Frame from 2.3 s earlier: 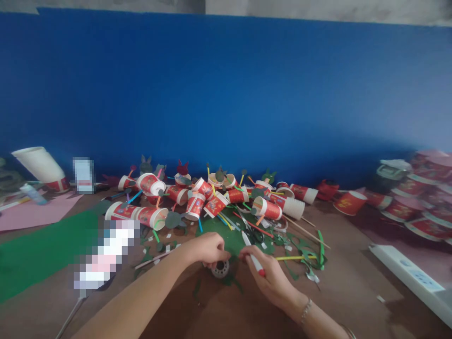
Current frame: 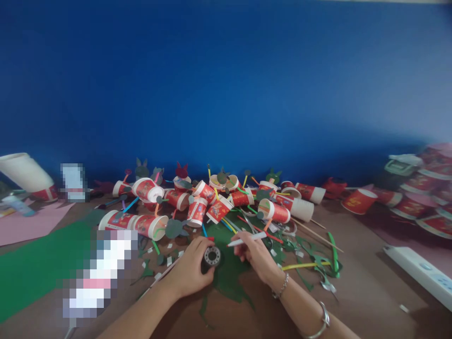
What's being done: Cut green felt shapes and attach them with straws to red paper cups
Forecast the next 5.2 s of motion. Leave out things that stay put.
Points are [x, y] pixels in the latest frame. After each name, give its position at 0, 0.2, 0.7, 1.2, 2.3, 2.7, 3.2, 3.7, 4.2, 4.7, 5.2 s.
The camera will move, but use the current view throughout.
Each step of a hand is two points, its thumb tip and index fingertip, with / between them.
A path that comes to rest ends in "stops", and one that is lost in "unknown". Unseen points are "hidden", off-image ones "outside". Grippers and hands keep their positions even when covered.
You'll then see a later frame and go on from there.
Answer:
white marker with red end: [247, 239] [240, 232] [238, 235] [236, 233] [236, 234] [235, 233] [235, 231] [224, 262] [221, 256] [211, 254] [225, 250]
small tape roll with perforated core: [212, 256] [212, 259] [212, 263] [211, 265] stops
left hand: [209, 268]/[218, 247] [209, 273]/[216, 246] [210, 274]/[215, 257] [210, 283]/[216, 249] [209, 282]/[215, 261] [209, 283]/[216, 255] [213, 283]/[211, 261] [214, 280]/[206, 264] [214, 284]/[208, 262] [213, 287]/[214, 257] [214, 287]/[211, 261]
right hand: [239, 232]/[233, 243] [226, 231]/[230, 238] [224, 231]/[228, 236] [221, 232]/[226, 236] [220, 232]/[226, 237] [226, 227]/[227, 237] [230, 222]/[235, 235] [215, 254]/[222, 267] [213, 249]/[222, 261] [208, 250]/[217, 261] [217, 243]/[224, 253]

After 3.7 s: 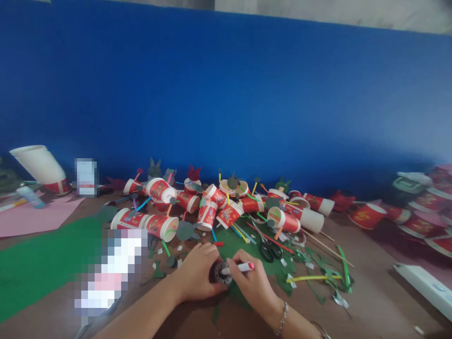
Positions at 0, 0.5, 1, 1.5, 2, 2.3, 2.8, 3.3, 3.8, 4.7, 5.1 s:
white marker with red end: [238, 268] [234, 262] [225, 259] [238, 255] [237, 261] [236, 261] [226, 254] [216, 269] [233, 291] [245, 244] [250, 247]
small tape roll with perforated core: [223, 273] [223, 273] [224, 273] [223, 274] [224, 271] [224, 272] [224, 273] [218, 274] [220, 271] [223, 273] [215, 259]
left hand: [226, 286]/[218, 269] [226, 290]/[219, 267] [225, 294]/[225, 262] [226, 293]/[222, 266] [229, 291]/[222, 267] [228, 291]/[221, 267] [228, 294]/[217, 270] [226, 295]/[216, 271] [226, 293]/[221, 266] [225, 293]/[222, 266] [215, 269]/[218, 253]
right hand: [228, 260]/[235, 273] [226, 254]/[235, 267] [222, 255]/[232, 267] [230, 249]/[237, 259] [228, 256]/[234, 265] [227, 259]/[233, 266] [220, 262]/[229, 265] [215, 276]/[217, 270] [225, 285]/[226, 287] [244, 237]/[240, 244] [249, 241]/[244, 246]

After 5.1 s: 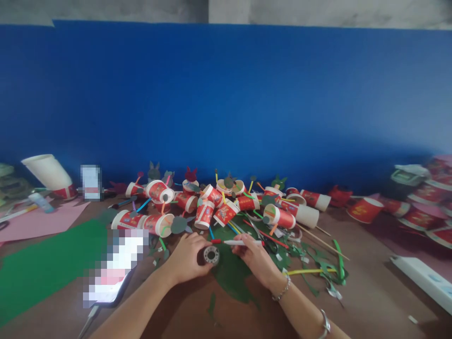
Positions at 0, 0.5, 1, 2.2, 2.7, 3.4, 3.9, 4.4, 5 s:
white marker with red end: [244, 243] [243, 244] [241, 245] [235, 248] [236, 250] [236, 247] [232, 245] [227, 253] [222, 249]
right hand: [242, 237]/[238, 242] [241, 238]/[237, 244] [237, 240]/[238, 247] [234, 239]/[235, 250] [235, 239]/[238, 253] [234, 238]/[232, 246] [228, 237]/[229, 247] [224, 249]/[224, 258] [220, 246]/[222, 261]

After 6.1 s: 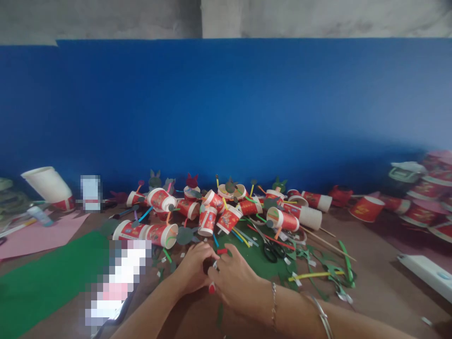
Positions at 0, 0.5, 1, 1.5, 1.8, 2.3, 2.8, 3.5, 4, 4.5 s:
white marker with red end: [213, 280] [230, 269] [232, 258] [252, 242] [257, 245] [265, 245] [250, 250] [248, 255] stops
small tape roll with perforated core: [215, 268] [218, 270] [220, 270] [218, 258] [217, 255] [212, 245] stops
left hand: [211, 274]/[216, 265] [226, 285]/[216, 266] [223, 285]/[216, 265] [219, 265]/[217, 255] [218, 263]/[217, 246] [212, 251]/[213, 238] [214, 257]/[213, 236] [213, 251]/[215, 238] stops
right hand: [216, 285]/[216, 277] [227, 268]/[223, 275] [227, 254]/[229, 261] [249, 236]/[246, 241] [250, 237]/[246, 244] [254, 236]/[255, 243] [237, 247]/[243, 253] [236, 252]/[245, 257] [234, 254]/[242, 259] [233, 253]/[241, 259]

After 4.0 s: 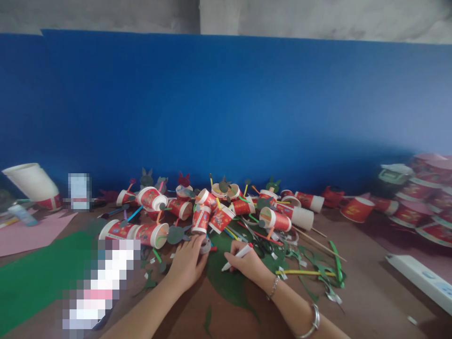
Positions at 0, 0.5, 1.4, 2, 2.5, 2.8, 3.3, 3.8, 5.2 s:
right hand: [225, 254]/[233, 259] [224, 254]/[232, 259] [224, 248]/[231, 255] [226, 249]/[234, 256] [230, 252]/[235, 257] [231, 254]/[235, 257] [232, 248]/[239, 254] [232, 253]/[239, 257] [232, 246]/[238, 254]

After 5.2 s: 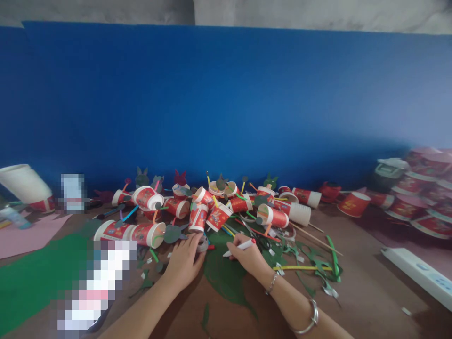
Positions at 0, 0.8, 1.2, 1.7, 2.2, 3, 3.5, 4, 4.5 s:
right hand: [229, 243]/[235, 251] [229, 242]/[235, 250] [229, 243]/[236, 249] [231, 244]/[237, 251] [233, 246]/[237, 251] [234, 253]/[238, 253] [232, 250]/[236, 253] [230, 249]/[235, 253] [230, 244]/[236, 251]

